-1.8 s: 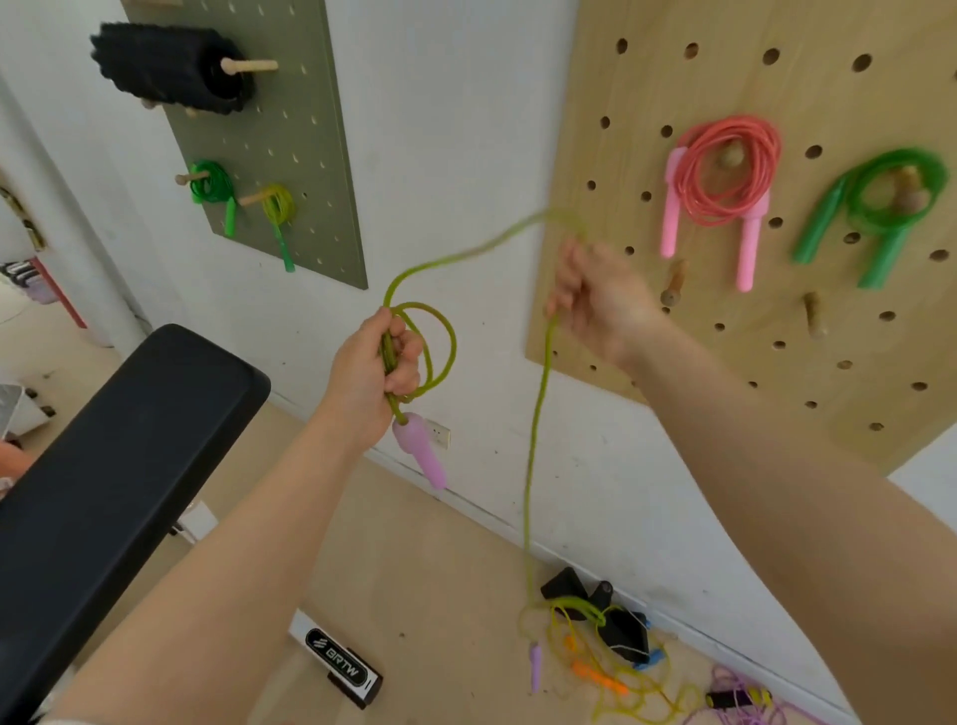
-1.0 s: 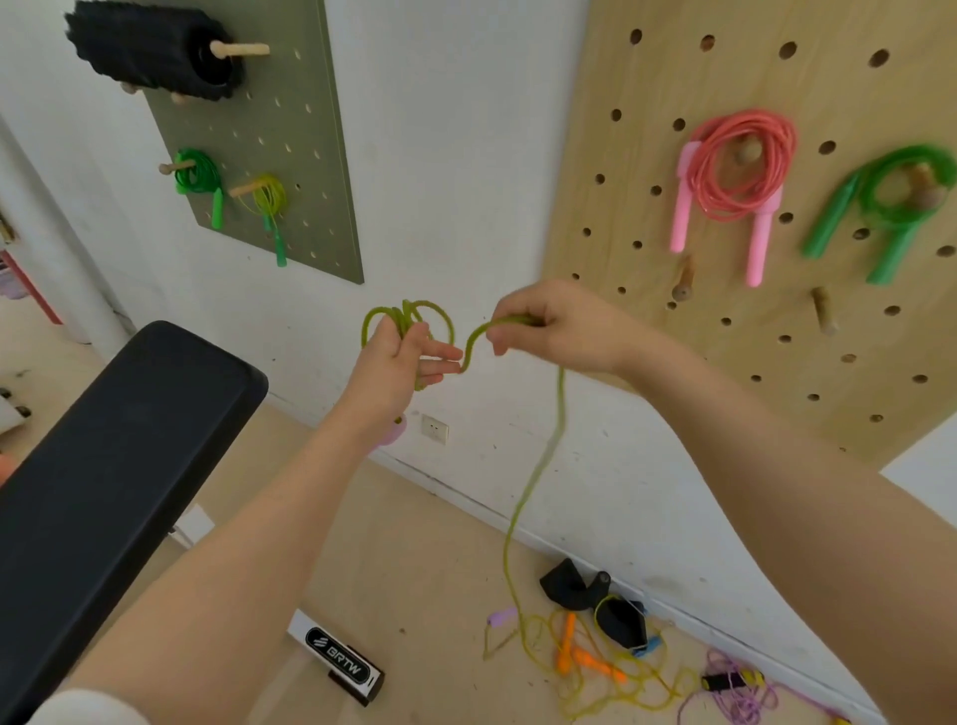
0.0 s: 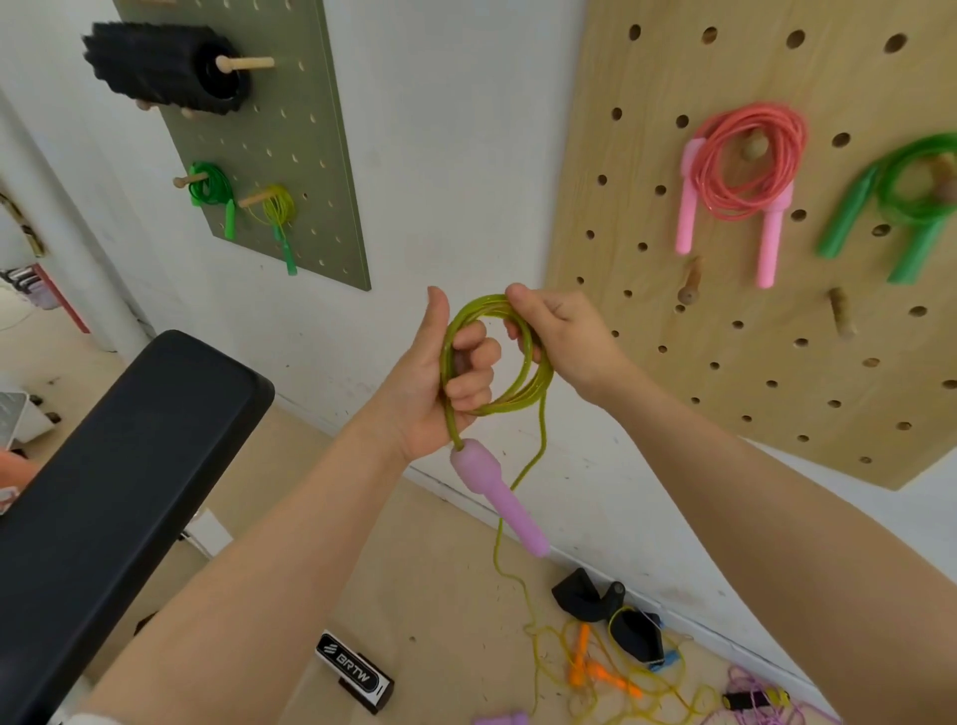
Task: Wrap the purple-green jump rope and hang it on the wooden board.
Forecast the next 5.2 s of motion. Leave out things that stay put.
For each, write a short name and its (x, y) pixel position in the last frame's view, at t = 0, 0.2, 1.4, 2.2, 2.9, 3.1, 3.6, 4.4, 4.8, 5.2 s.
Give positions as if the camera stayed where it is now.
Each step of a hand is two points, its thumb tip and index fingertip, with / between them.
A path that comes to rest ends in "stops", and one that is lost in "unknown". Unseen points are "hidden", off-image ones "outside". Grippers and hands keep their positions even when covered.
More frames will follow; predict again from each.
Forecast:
yellow-green jump rope with purple handles: (496, 371) (487, 348) (546, 402) (511, 372) (547, 430) (528, 417) (480, 359) (630, 467) (617, 442) (692, 396)
left hand: (437, 285)/(461, 344) (431, 274)/(466, 303) (540, 322)/(530, 363) (523, 328)/(537, 334) (519, 330)/(540, 399) (486, 320)/(512, 377) (424, 300)/(450, 313) (621, 392)/(618, 449) (610, 359)/(612, 405) (732, 345)/(713, 356)
right hand: (508, 279)/(511, 338) (516, 287)/(517, 348) (538, 327)/(526, 337) (598, 428)/(601, 450) (531, 382)/(523, 371) (514, 339)/(531, 380) (582, 429)/(561, 423) (639, 414)/(641, 409) (610, 394)/(589, 404) (663, 357)/(641, 346)

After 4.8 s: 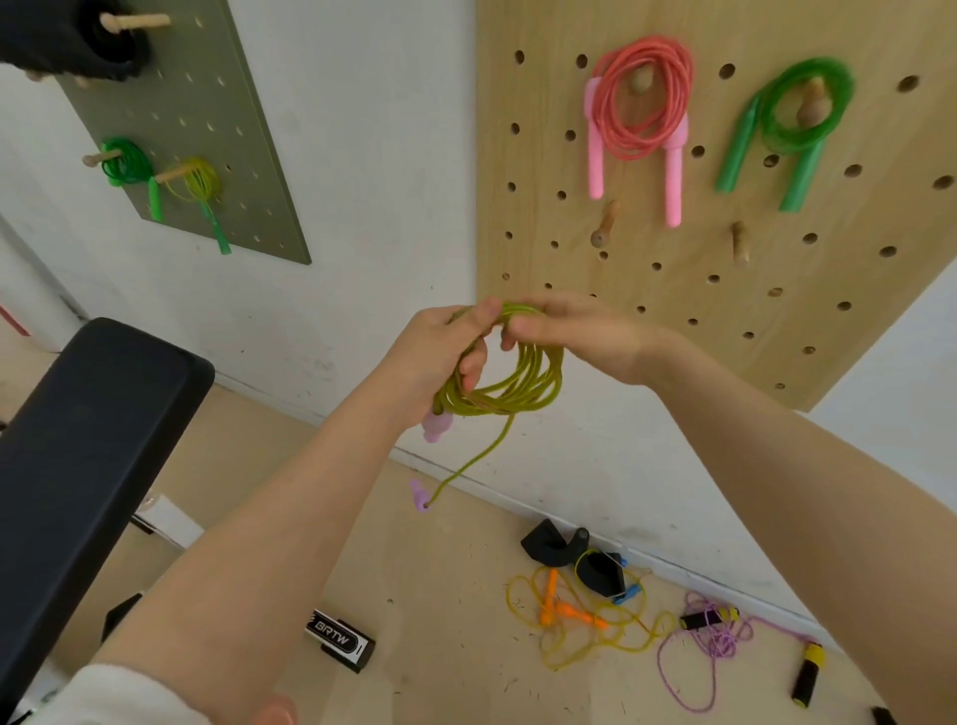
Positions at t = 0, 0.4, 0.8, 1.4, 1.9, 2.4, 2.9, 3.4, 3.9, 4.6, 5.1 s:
yellow-green jump rope with purple handles: (505, 374) (554, 318) (544, 326) (538, 389) (456, 321) (444, 329) (431, 339) (384, 344) (400, 350) (433, 321) (407, 394)
left hand: (495, 295)/(498, 339) (561, 258)/(559, 275) (558, 275)/(573, 277) (516, 300)/(553, 367) (433, 257)/(462, 265) (460, 323)/(460, 316) (415, 291)/(434, 328) (363, 291)/(384, 322) (377, 310)/(390, 339) (449, 324)/(457, 331) (357, 394)/(370, 407)
right hand: (490, 326)/(482, 342) (531, 285)/(521, 280) (596, 368)/(587, 384) (526, 333)/(545, 323) (505, 403)/(505, 400) (489, 387)/(473, 393) (449, 369)/(458, 324) (401, 387)/(418, 377) (437, 352)/(417, 316) (502, 243)/(531, 213) (598, 290)/(558, 264)

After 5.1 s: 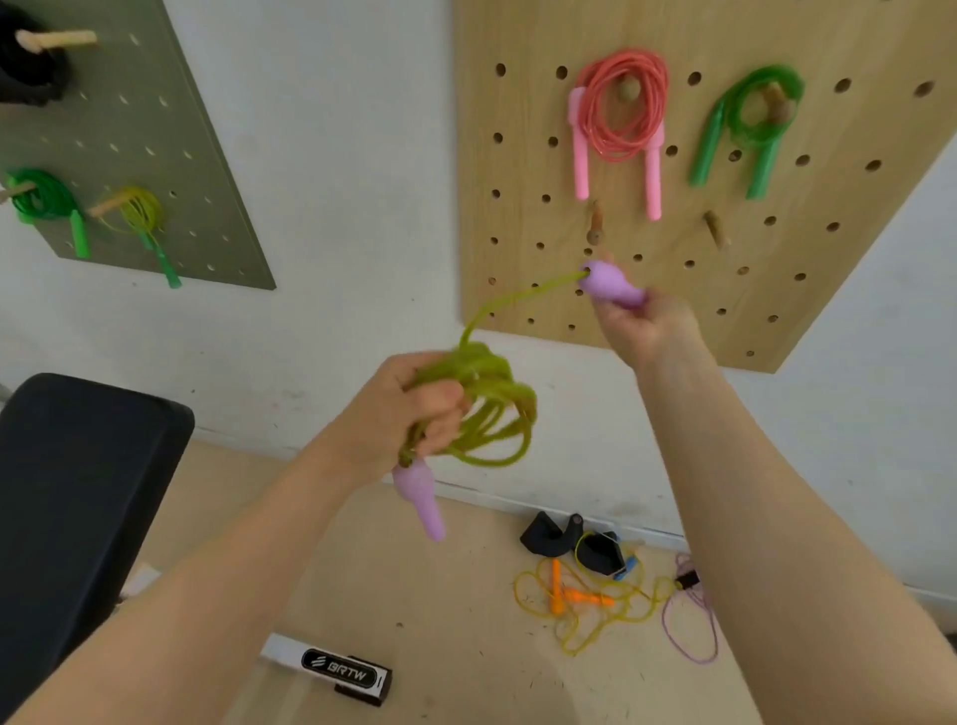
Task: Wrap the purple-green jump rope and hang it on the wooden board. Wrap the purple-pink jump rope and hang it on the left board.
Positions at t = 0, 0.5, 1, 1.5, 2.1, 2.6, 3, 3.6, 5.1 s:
yellow-green jump rope with purple handles: (478, 404) (496, 335) (491, 324) (526, 316) (621, 267) (821, 79) outside outside hidden
left hand: (466, 408)/(469, 419) (465, 285)/(482, 312) (494, 325)/(475, 320) (526, 285)/(529, 271) (598, 257)/(604, 254) (762, 117)/(747, 132) outside outside (593, 488)/(581, 469)
right hand: (628, 284)/(591, 263) (524, 256)/(470, 306) (502, 307)/(502, 262) (528, 293)/(505, 252) (617, 274)/(632, 216) (818, 58)/(800, 62) outside outside (695, 514)/(693, 527)

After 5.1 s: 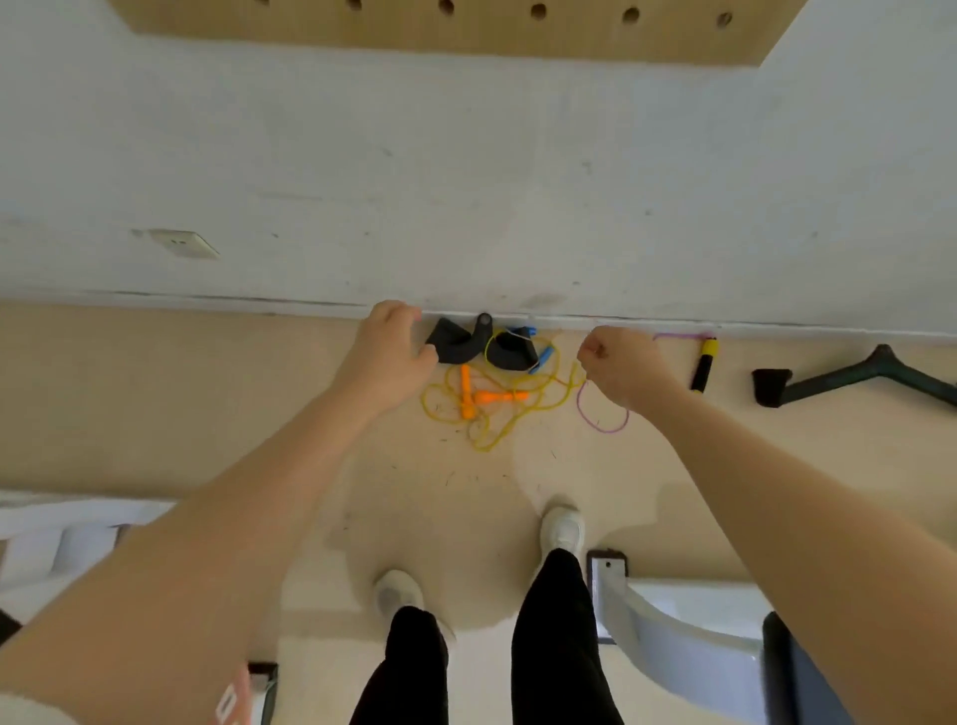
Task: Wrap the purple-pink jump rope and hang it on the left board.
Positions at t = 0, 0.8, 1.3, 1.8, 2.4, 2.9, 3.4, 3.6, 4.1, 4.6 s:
purple-pink jump rope with black-yellow handles: (613, 407) (613, 407) (601, 370) (611, 366) (692, 305) (818, 296) (258, 461) outside hidden hidden
yellow jump rope with orange handles: (486, 401) (486, 401) (486, 401) (486, 401) (560, 407) (548, 425) stops
tan jump rope with blue handles: (540, 356) (540, 356) (540, 354) (530, 413) (529, 410) (520, 427) stops
left hand: (426, 344)/(413, 308) (577, 382)/(574, 365) (543, 370)/(543, 363) (547, 382)/(546, 388) (566, 367)/(568, 353) (592, 238)/(615, 276) (117, 148)/(161, 133) unknown
right hand: (591, 349)/(588, 364) (632, 399)/(633, 386) (610, 372)/(601, 351) (602, 389)/(601, 378) (637, 329)/(654, 310) (718, 327)/(681, 274) outside outside outside unknown

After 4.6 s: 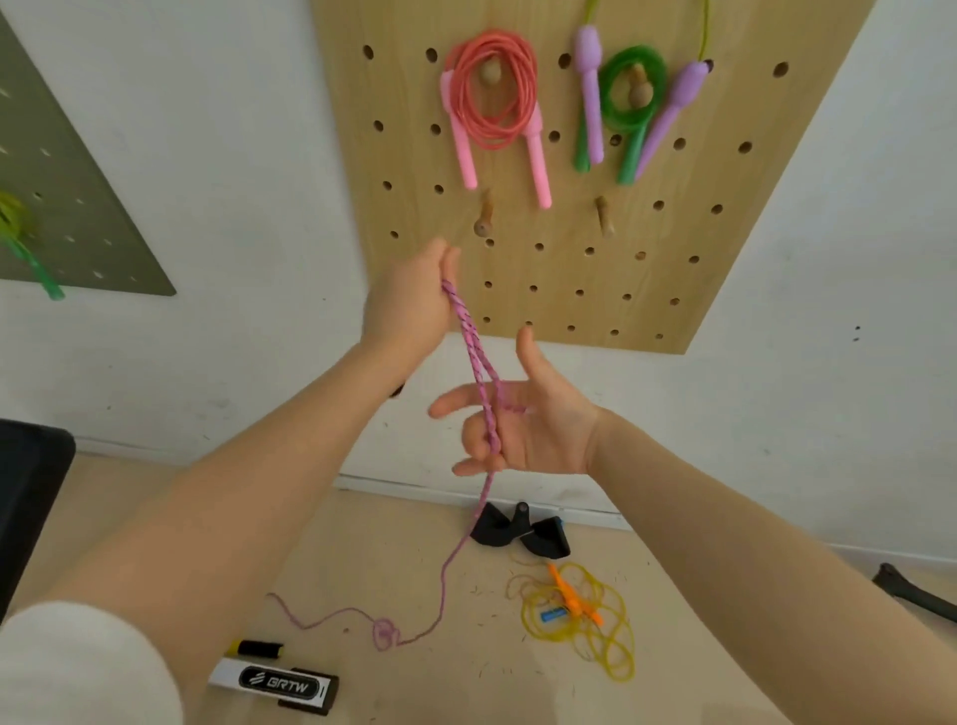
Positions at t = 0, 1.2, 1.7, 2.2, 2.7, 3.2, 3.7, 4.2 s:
purple-pink jump rope with black-yellow handles: (481, 381) (633, 429) (586, 435) (630, 481) (661, 460) (516, 400) (478, 407) (482, 369)
left hand: (439, 262)/(449, 279) (579, 476)/(590, 502) (559, 403)/(561, 361) (626, 422)/(658, 443) (635, 382)/(637, 453) (500, 339)/(509, 304) (494, 357)/(496, 327) (479, 307)/(525, 326)
right hand: (495, 334)/(433, 422) (720, 333)/(718, 339) (676, 452)/(684, 468) (622, 437)/(642, 414) (650, 381)/(687, 429) (608, 418)/(596, 433) (502, 411)/(510, 411) (504, 294)/(523, 313)

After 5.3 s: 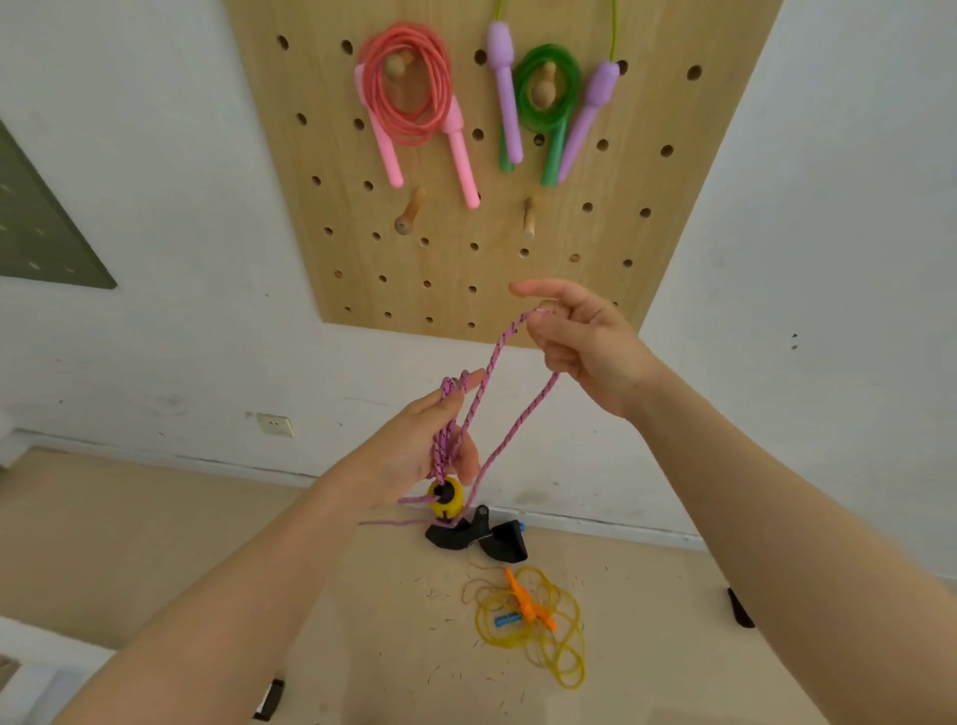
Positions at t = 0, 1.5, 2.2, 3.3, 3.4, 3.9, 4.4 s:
purple-pink jump rope with black-yellow handles: (461, 426) (512, 487) (391, 425) (339, 425) (330, 402) (294, 422) (444, 412)
left hand: (464, 393)/(490, 379) (480, 424)/(535, 466) (349, 352)/(345, 397) (308, 352)/(309, 396) (282, 333)/(288, 375) (316, 385)/(334, 399) (409, 339)/(401, 391)
right hand: (524, 324)/(512, 294) (517, 368)/(514, 395) (416, 365)/(434, 399) (364, 354)/(362, 370) (370, 379)/(362, 403) (363, 457)/(349, 464) (452, 375)/(455, 405)

